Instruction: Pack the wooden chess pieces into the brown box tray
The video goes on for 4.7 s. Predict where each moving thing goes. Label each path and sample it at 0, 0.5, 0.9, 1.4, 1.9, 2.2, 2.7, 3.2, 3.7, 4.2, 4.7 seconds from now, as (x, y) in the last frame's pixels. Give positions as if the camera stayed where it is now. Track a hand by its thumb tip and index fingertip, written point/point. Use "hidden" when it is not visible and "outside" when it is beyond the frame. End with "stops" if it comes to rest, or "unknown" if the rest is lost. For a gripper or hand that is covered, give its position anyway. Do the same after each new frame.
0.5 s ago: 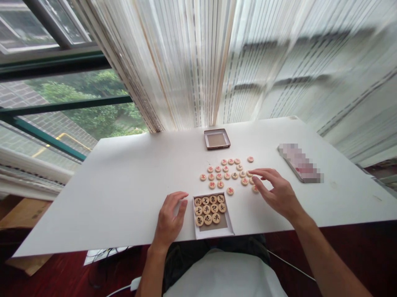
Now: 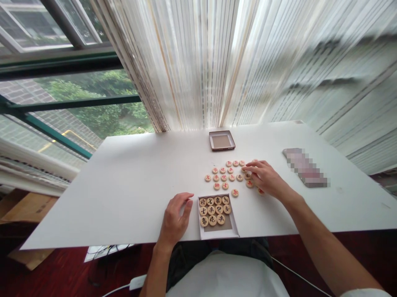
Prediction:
round wooden chess piece with black character: (244, 170) (258, 169) (270, 177) (267, 182) (247, 201) (243, 203) (244, 203) (245, 203) (244, 204) (246, 202) (247, 201)
right hand: (252, 172)/(242, 169) (263, 172)/(255, 169) (268, 179)/(266, 175) (266, 187)/(264, 179) (247, 205)/(242, 197) (244, 208)/(241, 198) (244, 208)/(241, 198) (244, 208)/(241, 198) (242, 210)/(240, 199) (244, 208)/(240, 195) (245, 206)/(241, 194)

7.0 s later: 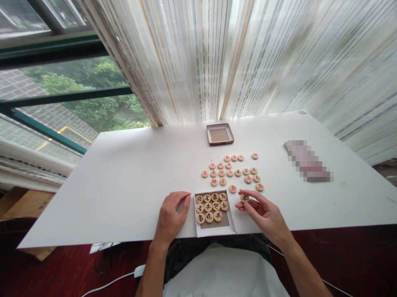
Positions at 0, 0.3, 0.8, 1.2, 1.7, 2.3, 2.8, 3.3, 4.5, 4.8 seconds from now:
round wooden chess piece with black character: (244, 198) (244, 199) (244, 201) (244, 202) (241, 205) (227, 214) stops
right hand: (244, 203)/(240, 192) (244, 204)/(241, 195) (243, 204)/(240, 198) (243, 205)/(240, 200) (243, 207)/(239, 202) (231, 215)/(227, 213) (227, 217)/(224, 218) (227, 215)/(226, 218) (243, 203)/(242, 202) (255, 180)/(258, 178)

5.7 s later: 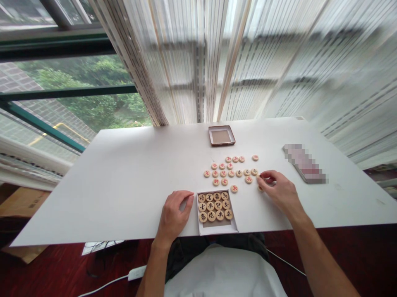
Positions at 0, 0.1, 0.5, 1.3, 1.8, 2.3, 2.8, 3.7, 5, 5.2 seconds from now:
round wooden chess piece with black character: (259, 178) (261, 178) (265, 176) (224, 209) (212, 207) (197, 205) (201, 212) (196, 217) (204, 227) (204, 226)
left hand: (192, 198)/(194, 196) (192, 198)/(194, 195) (192, 198)/(194, 195) (225, 214)/(225, 205) (214, 208)/(211, 206) (197, 208)/(197, 201) (202, 216)/(200, 209) (200, 219)/(202, 215) (202, 223)/(206, 222) (201, 220)/(204, 217)
right hand: (259, 178)/(261, 177) (261, 178)/(262, 176) (263, 176)/(266, 173) (230, 217)/(225, 208) (243, 212)/(238, 204) (248, 203)/(244, 199) (244, 204)/(239, 201) (235, 210)/(227, 202) stops

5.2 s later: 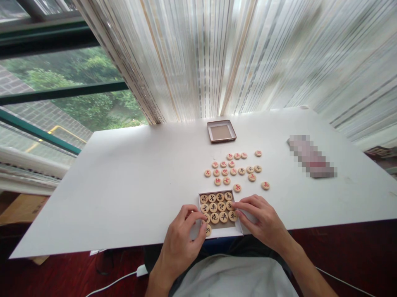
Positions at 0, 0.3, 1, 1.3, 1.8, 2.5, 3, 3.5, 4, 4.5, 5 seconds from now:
round wooden chess piece with black character: (257, 169) (257, 169) (257, 169) (257, 167) (262, 164) (232, 202) (240, 196) stops
left hand: (204, 224)/(207, 221) (207, 227)/(207, 220) (195, 195)/(196, 194) (195, 197)/(196, 195) (195, 198)/(198, 197) (195, 200)/(197, 201) (197, 201)/(201, 198) (198, 201)/(202, 197) (198, 197)/(202, 194) stops
right hand: (239, 213)/(232, 205) (241, 211)/(234, 204) (262, 172)/(262, 163) (257, 169)/(256, 163) (260, 167)/(261, 161) (233, 206)/(230, 194) (241, 201)/(238, 190) (244, 198)/(241, 190) (244, 197)/(242, 191) (242, 198)/(240, 188) (241, 199)/(239, 187)

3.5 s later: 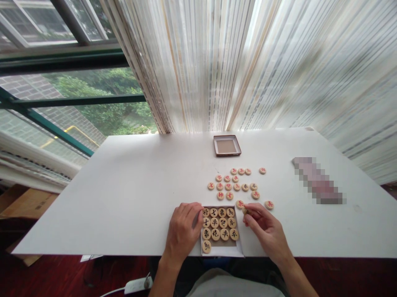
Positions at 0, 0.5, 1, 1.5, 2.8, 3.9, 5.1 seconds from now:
round wooden chess piece with black character: (246, 211) (245, 210) (246, 210) (244, 210) (239, 215) (218, 237) (215, 243)
right hand: (247, 215)/(245, 207) (248, 214)/(245, 208) (245, 215)/(243, 204) (244, 216)/(242, 203) (243, 219)/(242, 212) (225, 243)/(215, 238) (236, 220)/(233, 216)

